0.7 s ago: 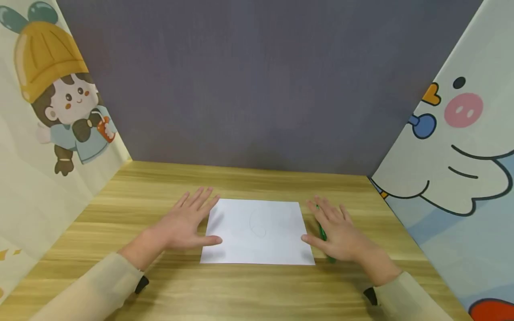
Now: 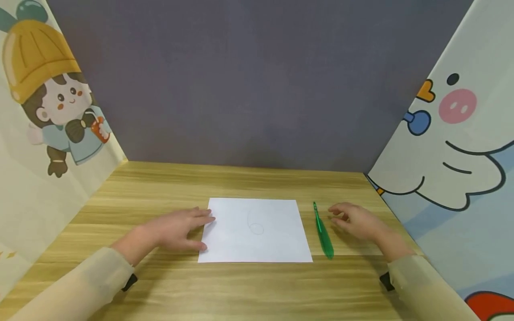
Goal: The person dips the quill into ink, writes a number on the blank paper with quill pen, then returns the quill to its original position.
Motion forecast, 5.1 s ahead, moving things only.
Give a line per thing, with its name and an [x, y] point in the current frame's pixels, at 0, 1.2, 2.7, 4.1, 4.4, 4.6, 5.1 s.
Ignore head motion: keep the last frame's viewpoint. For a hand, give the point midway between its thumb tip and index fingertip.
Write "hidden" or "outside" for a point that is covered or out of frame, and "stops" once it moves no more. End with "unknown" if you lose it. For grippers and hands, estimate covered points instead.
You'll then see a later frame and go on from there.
green quill pen: [322, 232] [323, 232] [300, 208] [334, 198] [327, 200] [320, 201] [305, 202]
right hand: [333, 217] [320, 216] [323, 215] [309, 202] [300, 203] [294, 205] [285, 210]

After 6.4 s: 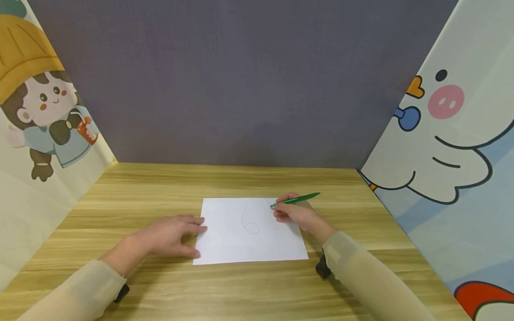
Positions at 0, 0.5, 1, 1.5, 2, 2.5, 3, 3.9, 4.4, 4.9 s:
green quill pen: [296, 200] [295, 199] [295, 202] [295, 207] [299, 210] [305, 205] [298, 204] [296, 205] [298, 204] [315, 202]
right hand: [278, 206] [278, 207] [276, 212] [276, 221] [281, 226] [285, 218] [279, 215] [277, 217] [278, 214] [291, 210]

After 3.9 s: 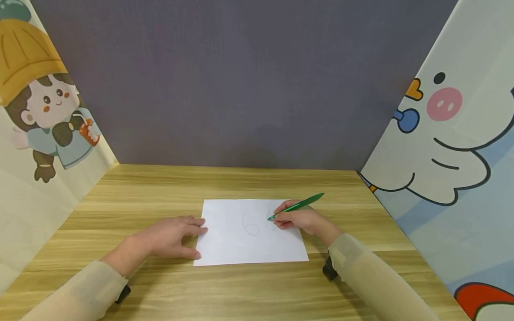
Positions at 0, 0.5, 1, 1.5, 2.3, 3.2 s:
green quill pen: [296, 206] [298, 205] [315, 204] [330, 206] [324, 224] [318, 231]
right hand: [277, 218] [279, 216] [291, 211] [305, 207] [320, 208] [314, 213]

